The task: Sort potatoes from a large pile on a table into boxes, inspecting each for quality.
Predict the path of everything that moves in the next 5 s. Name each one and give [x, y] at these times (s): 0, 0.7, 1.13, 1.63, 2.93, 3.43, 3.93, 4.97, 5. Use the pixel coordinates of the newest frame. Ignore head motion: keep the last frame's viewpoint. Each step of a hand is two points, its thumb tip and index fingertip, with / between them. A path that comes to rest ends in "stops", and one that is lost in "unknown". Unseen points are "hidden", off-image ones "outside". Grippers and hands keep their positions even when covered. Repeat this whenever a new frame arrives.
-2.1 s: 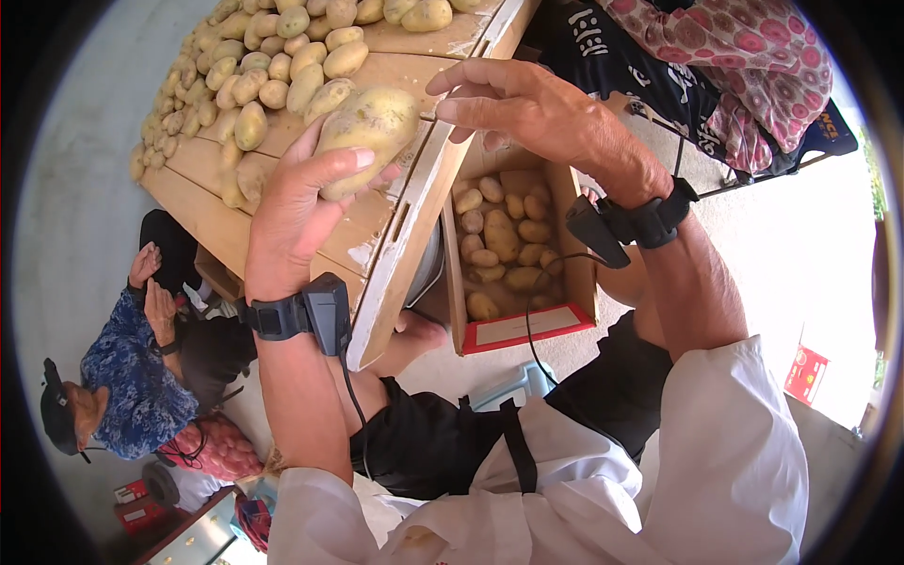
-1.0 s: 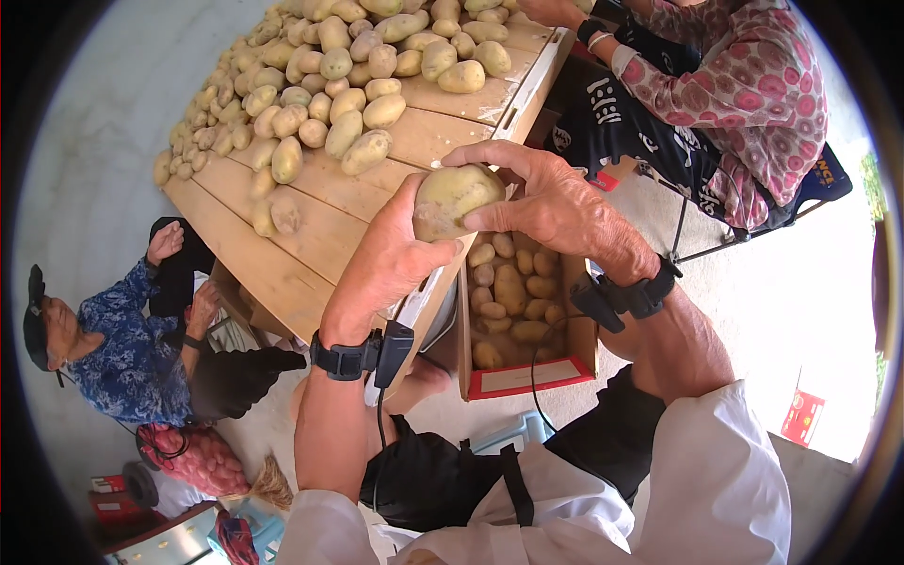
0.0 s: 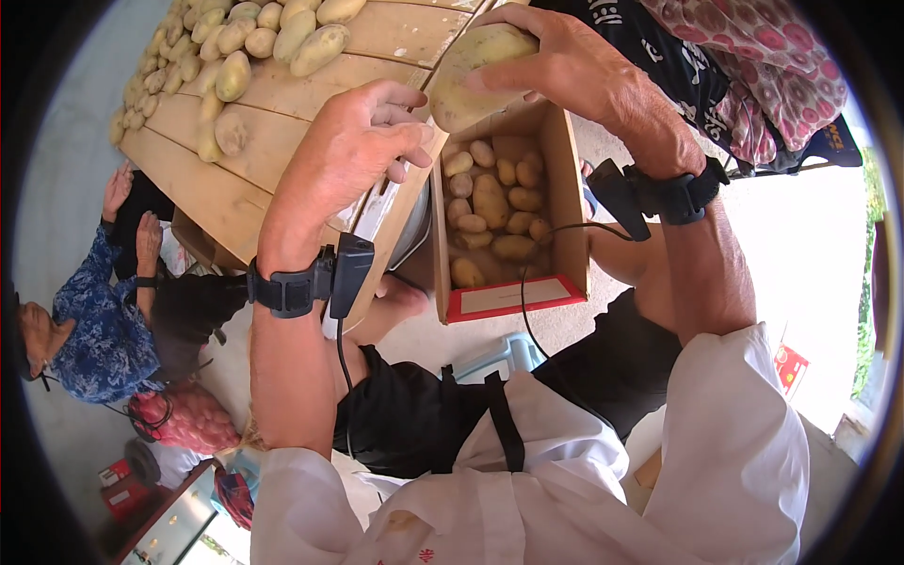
large yellow potato: [480, 76] [496, 196] [490, 259] stops
round brownish potato: [230, 133] [230, 133] [230, 133] [230, 133] [267, 105] [295, 130] [289, 125] [288, 136] [290, 135]
left hand: [432, 126]/[424, 109] [382, 80]/[393, 71] [363, 65]/[374, 55] [192, 97]/[195, 83] [293, 125]/[280, 94] [317, 158]/[316, 118] [312, 148]/[309, 107] [306, 150]/[293, 122] [308, 150]/[294, 122]
right hand: [474, 72]/[480, 35] [509, 204]/[489, 158] [503, 162]/[493, 136] [510, 112]/[513, 102] [495, 110]/[494, 103] [498, 111]/[506, 110] [492, 113]/[500, 110] [492, 121]/[496, 109] [490, 125]/[495, 108]

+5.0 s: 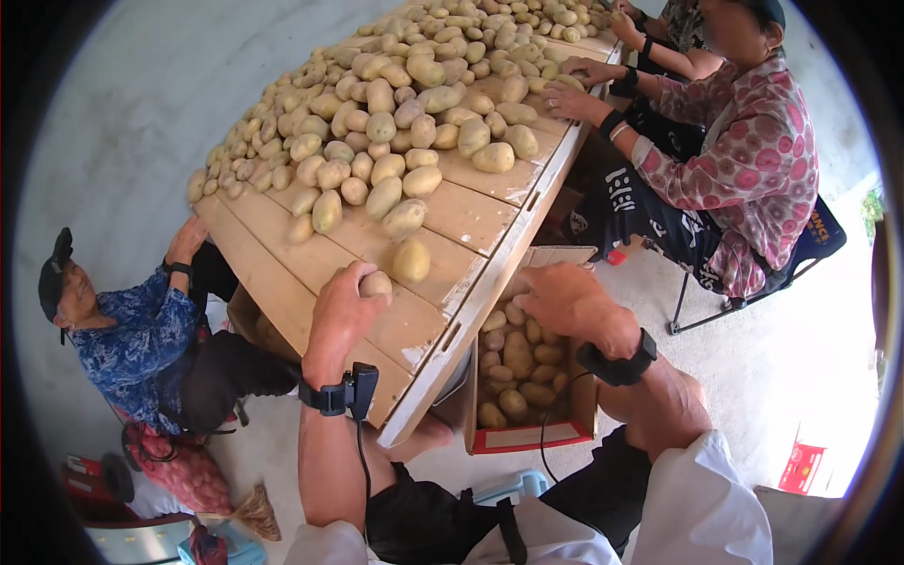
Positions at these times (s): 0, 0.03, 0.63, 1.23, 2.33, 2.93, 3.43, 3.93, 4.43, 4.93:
round brownish potato: [374, 287] [376, 287] [342, 267] [311, 273] [323, 262] [344, 249] [482, 269] [531, 293] hidden hidden
left hand: [381, 298]/[371, 270] [383, 298]/[372, 271] [336, 254]/[347, 244] [290, 243]/[318, 243] [297, 232]/[322, 231] [307, 234]/[336, 218] [462, 271]/[474, 229] [403, 248]/[417, 217] [350, 235]/[360, 206] [416, 265]/[399, 240]
right hand: [524, 298]/[528, 287] [523, 301]/[527, 286] [523, 295]/[530, 293] [521, 297]/[528, 295] [527, 301]/[529, 289] [528, 295]/[532, 283] [481, 259]/[463, 266] [528, 317]/[515, 290] [568, 258]/[560, 240] [556, 263]/[552, 252]

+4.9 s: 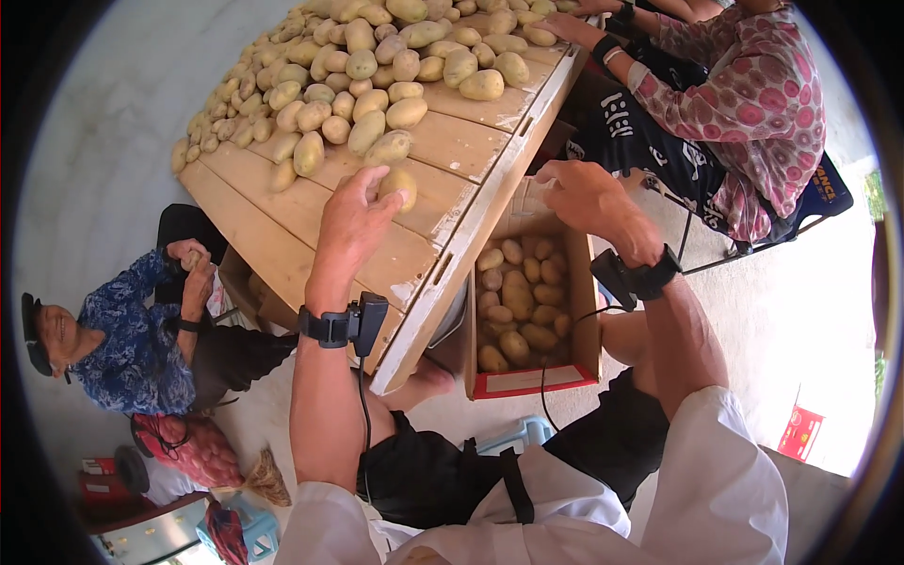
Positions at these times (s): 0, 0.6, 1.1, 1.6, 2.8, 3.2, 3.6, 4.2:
smooth yellow oval potato: [397, 189] [385, 171] [383, 159] [383, 157] [496, 205] [515, 207] [521, 237] [557, 325]
left hand: [401, 196]/[383, 173] [369, 156]/[385, 160] [366, 146]/[383, 148] [386, 159]/[384, 141] [441, 166]/[460, 177] [433, 164]/[447, 172] [422, 165]/[437, 152] [409, 157]/[419, 154]
right hand: [552, 188]/[547, 179] [553, 196]/[543, 182] [546, 193]/[545, 186] [541, 190]/[540, 180] [507, 196]/[479, 191] [505, 199]/[496, 189] [516, 243]/[508, 216] [561, 322]/[550, 311]

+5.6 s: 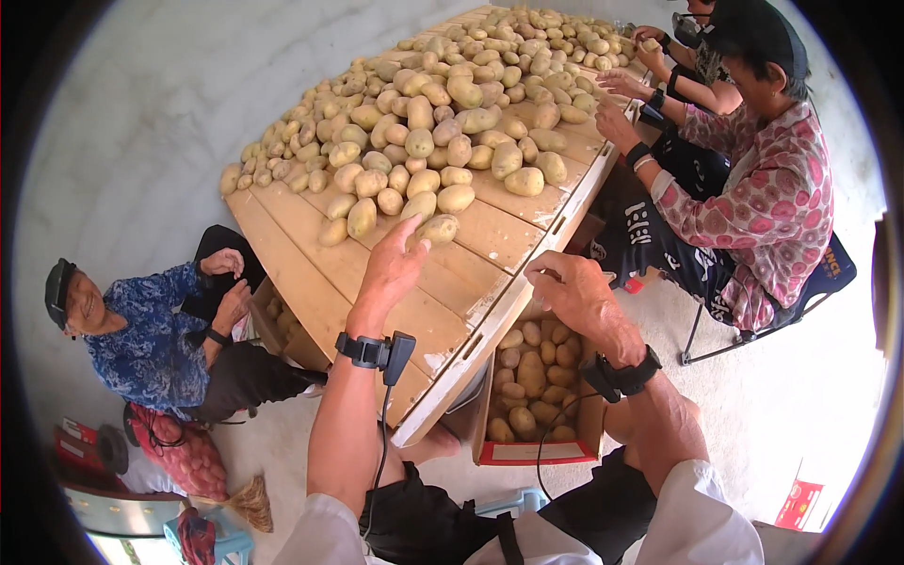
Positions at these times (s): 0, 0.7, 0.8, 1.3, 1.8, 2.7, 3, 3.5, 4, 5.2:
oblong blemished potato: [436, 230] [453, 255] [457, 257] [455, 244] [461, 242] [547, 267] [546, 308] [551, 324] [561, 336] hidden
left hand: [425, 244]/[418, 218] [454, 276]/[443, 240] [458, 278]/[447, 241] [452, 234]/[458, 227] [457, 238]/[468, 233] [492, 275]/[489, 277] [485, 270]/[481, 277] [483, 265]/[475, 278] [486, 269]/[476, 280] [429, 244]/[430, 238]
right hand: [536, 278]/[533, 275] [541, 277]/[540, 275] [540, 277]/[540, 276] [537, 283]/[534, 281] [539, 285]/[536, 281] [550, 264]/[548, 257] [547, 313]/[546, 297] [547, 335]/[544, 311] [560, 348]/[555, 320] [550, 340]/[545, 323]

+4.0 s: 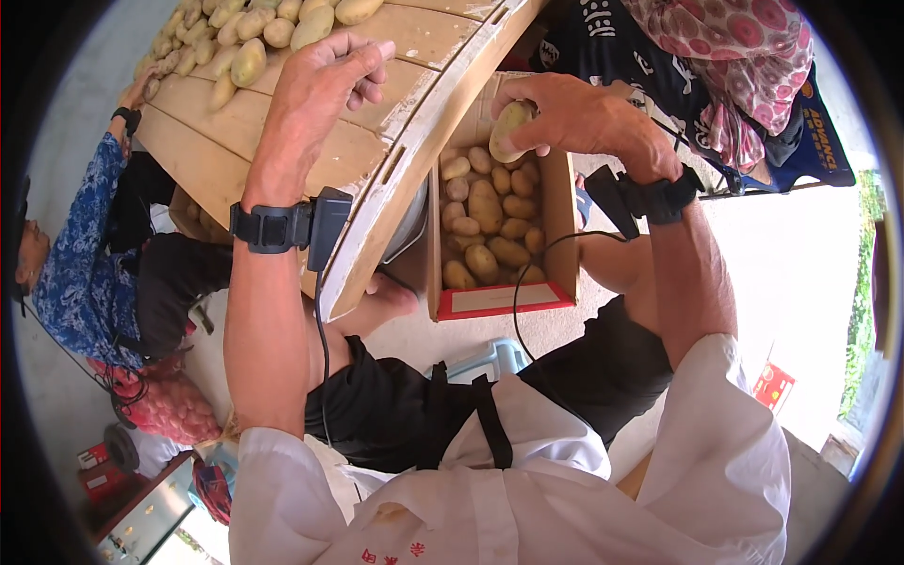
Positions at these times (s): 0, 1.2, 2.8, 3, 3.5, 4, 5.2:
plump yellow potato: [357, 7] [357, 7] [363, 17] [370, 15] stops
left hand: [392, 48]/[384, 68] [321, 44]/[326, 45] [379, 22]/[350, 8] [384, 26]/outside [387, 30]/[372, 3] [387, 26]/[371, 1] [387, 25]/[365, 7]
right hand: [512, 147]/[502, 119] [498, 146]/[490, 129] [481, 120]/[485, 115] [477, 115]/[480, 113] [468, 120]/[470, 115] [472, 117]/[462, 108] [460, 121]/[463, 114]

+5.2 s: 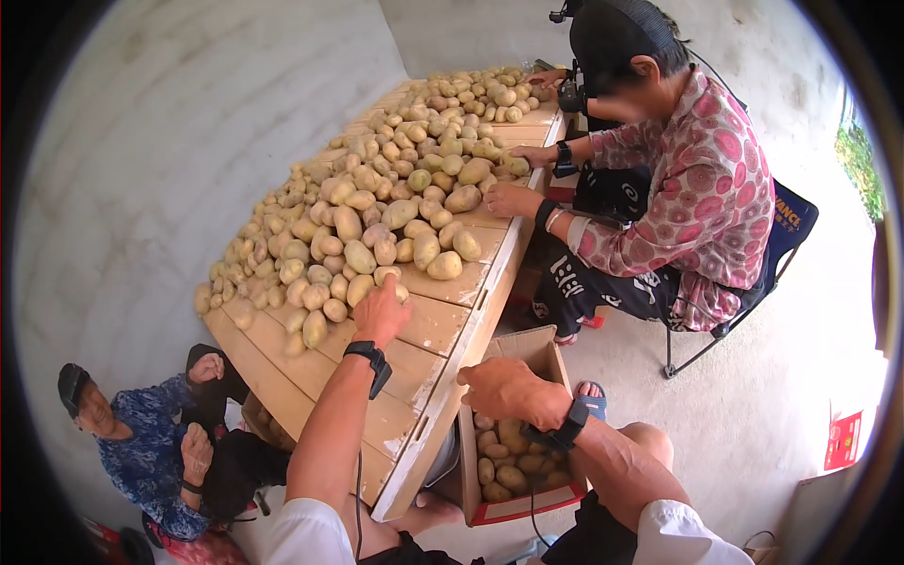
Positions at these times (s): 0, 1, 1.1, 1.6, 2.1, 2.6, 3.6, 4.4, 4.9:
plump yellow potato: [398, 292] [415, 363] [414, 366] [429, 354] [442, 357] [471, 372] hidden hidden hidden
long pale potato: hidden [405, 407] [405, 410] [396, 388] [362, 377] [368, 385] [402, 384] [486, 393] [500, 432]
left hand: [409, 302]/[390, 284] [388, 358]/[421, 359] [391, 357]/[424, 358] [354, 346]/[410, 352] [326, 347]/[369, 347] [361, 362]/[374, 352] [381, 348]/[404, 357] [370, 359]/[390, 350] [378, 373]/[382, 337]
right hand: [466, 400]/[470, 388] [403, 385]/[406, 354] [403, 387]/[407, 354] [424, 335]/[418, 346] [442, 318]/[424, 344] [453, 356]/[446, 353] [460, 412]/[462, 404] [477, 393]/[483, 389] [501, 444]/[503, 417]

